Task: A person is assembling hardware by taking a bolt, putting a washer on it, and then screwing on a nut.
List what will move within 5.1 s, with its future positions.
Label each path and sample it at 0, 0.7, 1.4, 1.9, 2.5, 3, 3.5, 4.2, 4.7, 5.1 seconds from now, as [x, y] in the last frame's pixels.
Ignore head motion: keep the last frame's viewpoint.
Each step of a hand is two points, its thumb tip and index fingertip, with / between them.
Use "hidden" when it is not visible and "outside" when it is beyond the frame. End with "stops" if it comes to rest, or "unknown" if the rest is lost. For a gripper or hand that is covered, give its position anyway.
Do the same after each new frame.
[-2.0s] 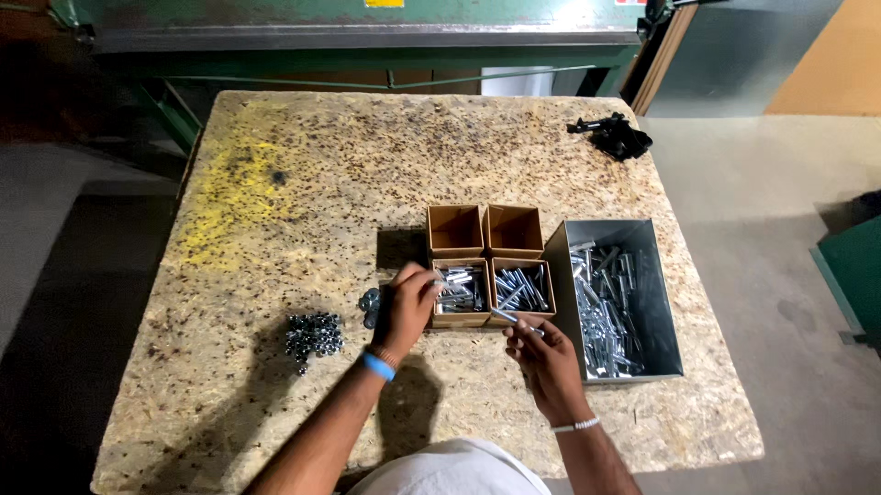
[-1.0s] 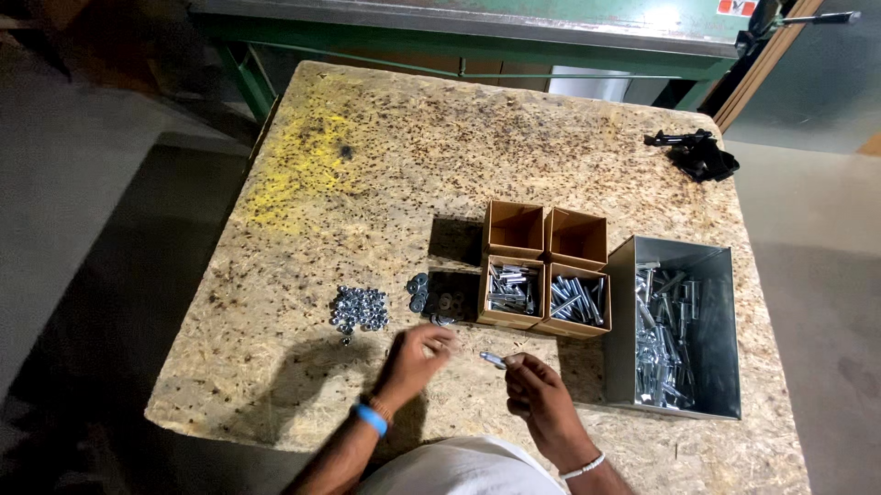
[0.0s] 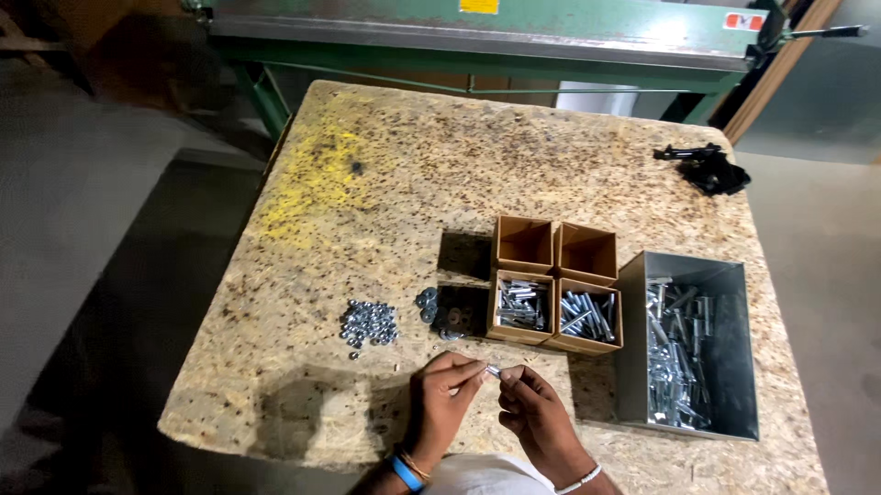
steel bolt: [498, 374] [481, 372] [479, 370] [497, 378] [505, 383] [504, 379] [504, 382] [513, 389] [684, 362] [679, 364]
steel washer: [486, 367] [475, 368] [469, 365] [477, 375] [483, 377] [482, 376] [480, 378] [492, 384] hidden hidden
steel hex nut: [354, 355] [354, 355] [356, 352] [469, 373] [480, 379] [478, 375] [477, 379] [490, 385] hidden hidden
left hand: [485, 374]/[486, 364] [470, 392]/[470, 363] [362, 355]/[359, 354] [472, 379]/[477, 366] [486, 394]/[492, 377] [463, 390]/[485, 377] [473, 378]/[476, 383] [490, 396]/[488, 392] [477, 376]/[476, 370] [477, 382]/[477, 375]
right hand: [504, 375]/[510, 384] [486, 371]/[492, 379] [486, 375]/[495, 379] [497, 380]/[501, 387] [505, 386]/[508, 392] [503, 383]/[506, 390] [500, 386]/[503, 390] [515, 392]/[521, 400] [681, 366]/[690, 358] [668, 371]/[685, 361]

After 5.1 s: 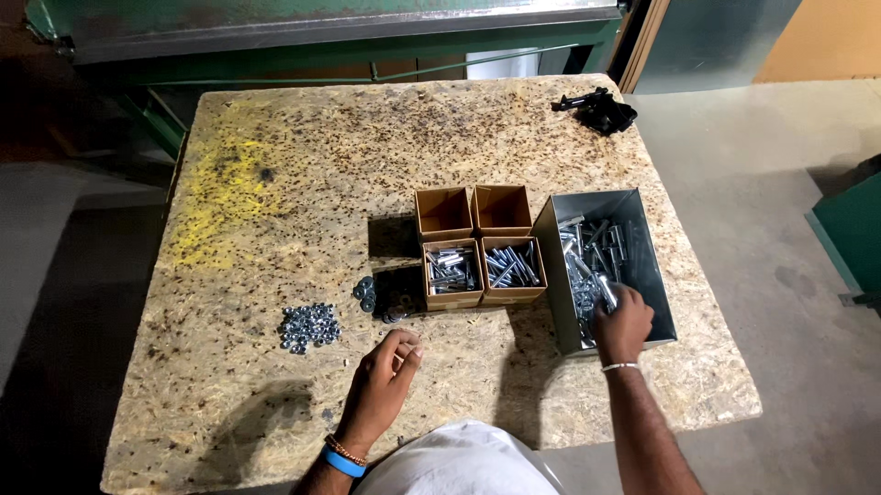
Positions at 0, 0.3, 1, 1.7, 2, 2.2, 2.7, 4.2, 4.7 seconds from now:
steel bolt: hidden hidden [530, 262] [525, 285] [522, 285] [517, 293] [466, 330] [435, 350] [457, 324]
metal sleeve: hidden hidden hidden [454, 259] [468, 268] [451, 282] [420, 345] [424, 354] hidden
left hand: [419, 353]/[420, 347] [417, 354]/[419, 352] [443, 319]/[439, 318] [480, 280]/[470, 274] [468, 283]/[462, 272] [441, 293]/[443, 281] [402, 359]/[406, 344] [426, 362]/[437, 335] [382, 325]/[383, 318]
right hand: [598, 301]/[611, 289] [530, 283]/[547, 272] [548, 277]/[553, 269] [545, 299]/[539, 296] [540, 302]/[529, 285] [538, 295]/[528, 294] [490, 317]/[491, 327] [450, 342]/[442, 351] [463, 328]/[466, 334]

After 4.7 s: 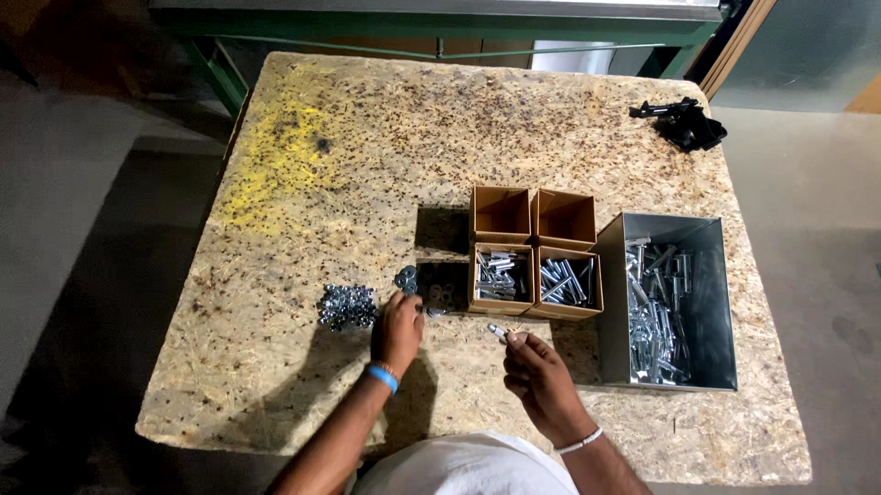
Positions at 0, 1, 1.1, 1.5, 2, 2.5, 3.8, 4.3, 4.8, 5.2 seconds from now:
steel bolt: [504, 336] [482, 336] [478, 337] [474, 338] [473, 340] [480, 348] [481, 350] [491, 351] [504, 366] [517, 358]
steel washer: [409, 293] [466, 325] [466, 327] [465, 329] [462, 332] [463, 346] [463, 348] [470, 349] hidden hidden
steel hex nut: hidden hidden hidden hidden [329, 321] [454, 345] [456, 348] [464, 348] [478, 363] [493, 351]
left hand: [420, 317]/[422, 311] [465, 327]/[464, 319] [463, 330]/[465, 326] [430, 345]/[428, 317] [340, 335]/[342, 330] [455, 352]/[456, 335] [451, 348]/[452, 346] [449, 346]/[456, 335] [481, 359]/[478, 363] [496, 346]/[486, 359]
right hand: [509, 341]/[512, 347] [492, 341]/[494, 347] [487, 339]/[492, 349] [479, 340]/[489, 353] [479, 341]/[493, 355] [485, 351]/[487, 359] [485, 353]/[487, 355] [492, 357]/[499, 362] [502, 363]/[510, 373] [518, 356]/[523, 367]

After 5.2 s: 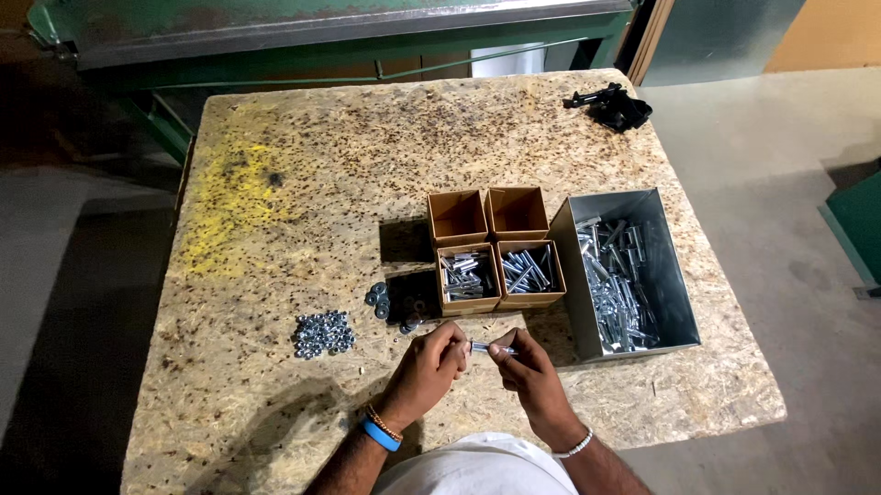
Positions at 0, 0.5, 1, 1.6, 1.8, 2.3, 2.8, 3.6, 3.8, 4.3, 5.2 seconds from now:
steel bolt: [490, 349] [485, 349] [474, 350] [512, 302] [521, 300] [484, 296] [551, 260] hidden hidden hidden hidden
steel bolt: hidden hidden hidden hidden hidden hidden hidden hidden [534, 261] [542, 263] [486, 329]
metal sleeve: hidden hidden hidden hidden hidden hidden hidden hidden hidden [449, 267] [434, 327]
left hand: [467, 341]/[461, 356] [463, 351]/[463, 351] [454, 341]/[451, 349] [437, 356]/[437, 361] [435, 365]/[434, 371] [418, 367]/[413, 376] [403, 375]/[402, 380] [420, 361]/[421, 361] [436, 347]/[432, 348] [462, 294]/[459, 289] [435, 327]/[440, 324]
right hand: [491, 347]/[498, 357] [486, 347]/[494, 357] [480, 366]/[475, 351] [510, 324]/[511, 317] [514, 321]/[516, 313] [491, 319]/[489, 308] [542, 281]/[549, 272] [552, 285]/[552, 268] [541, 278]/[529, 259] [541, 275]/[539, 258] [486, 332]/[471, 327]

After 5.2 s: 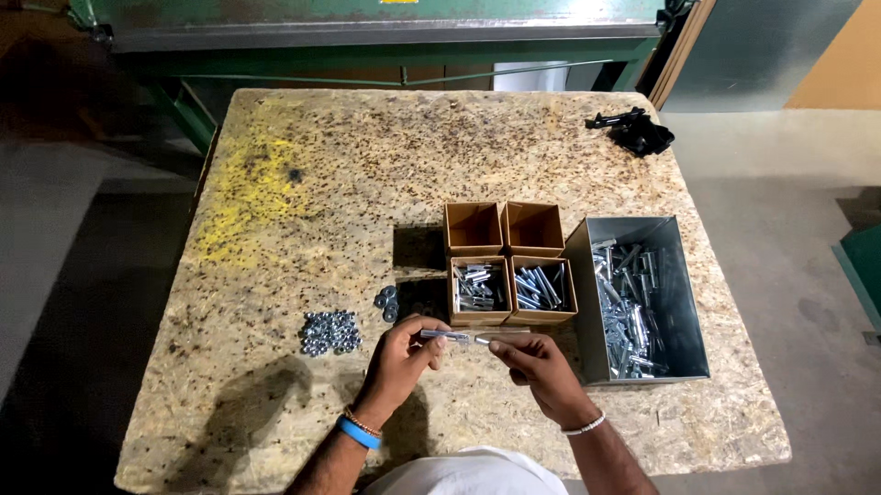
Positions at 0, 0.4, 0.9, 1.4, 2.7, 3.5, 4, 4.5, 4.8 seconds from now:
steel bolt: [496, 342] [476, 365] [481, 374] [484, 364] [462, 366] [458, 370] [457, 372] [456, 363] [454, 362]
metal sleeve: [445, 336] [443, 360] hidden hidden hidden hidden hidden hidden hidden
steel washer: hidden hidden hidden [408, 317] [448, 356] [446, 367] [446, 370] [446, 361] [443, 361]
steel hex nut: hidden hidden hidden hidden [340, 337] [439, 369] [440, 371] [440, 360] [437, 360]
left hand: [446, 336]/[451, 333] [446, 360]/[450, 358] [421, 362]/[425, 345] [413, 335]/[413, 340] [352, 354]/[352, 341] [448, 381]/[442, 364] [451, 382]/[444, 370] [443, 368]/[445, 352] [442, 363]/[443, 358]
right hand: [496, 345]/[481, 339] [481, 363]/[469, 364] [478, 368]/[482, 371] [487, 356]/[481, 358] [461, 358]/[460, 362] [465, 362]/[458, 367] [463, 369]/[459, 373] [465, 355]/[456, 358] [460, 359]/[454, 362]

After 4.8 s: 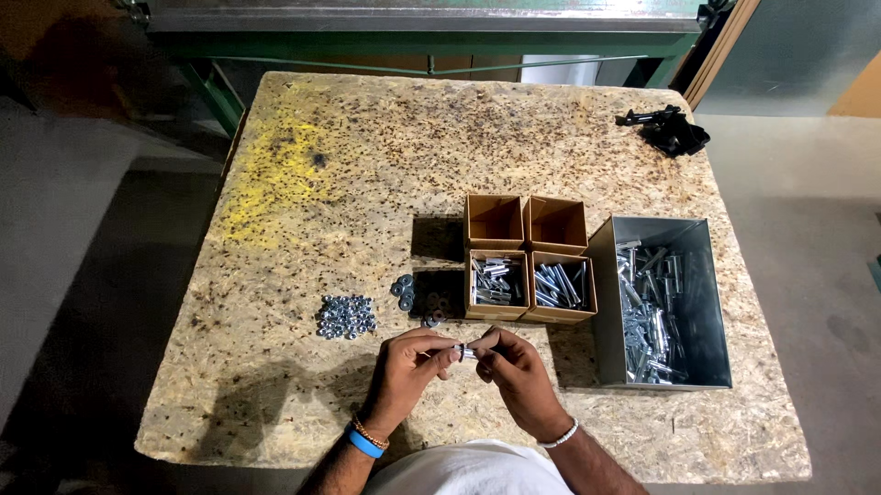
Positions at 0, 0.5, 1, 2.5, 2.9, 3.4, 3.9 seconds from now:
steel bolt: [472, 353] [473, 355] [473, 355] [591, 331] [661, 331] hidden hidden
steel bolt: hidden hidden hidden hidden hidden [581, 279] [575, 258]
left hand: [460, 354]/[462, 349] [465, 362]/[468, 345] [454, 365]/[461, 354] [483, 360]/[485, 355] [456, 351]/[458, 355] [440, 349]/[441, 356] [453, 339]/[451, 336]
right hand: [478, 351]/[473, 353] [481, 348]/[476, 353] [479, 352]/[477, 354] [582, 345]/[581, 334] [651, 338]/[658, 327] [569, 295]/[580, 281] [596, 287]/[600, 264]

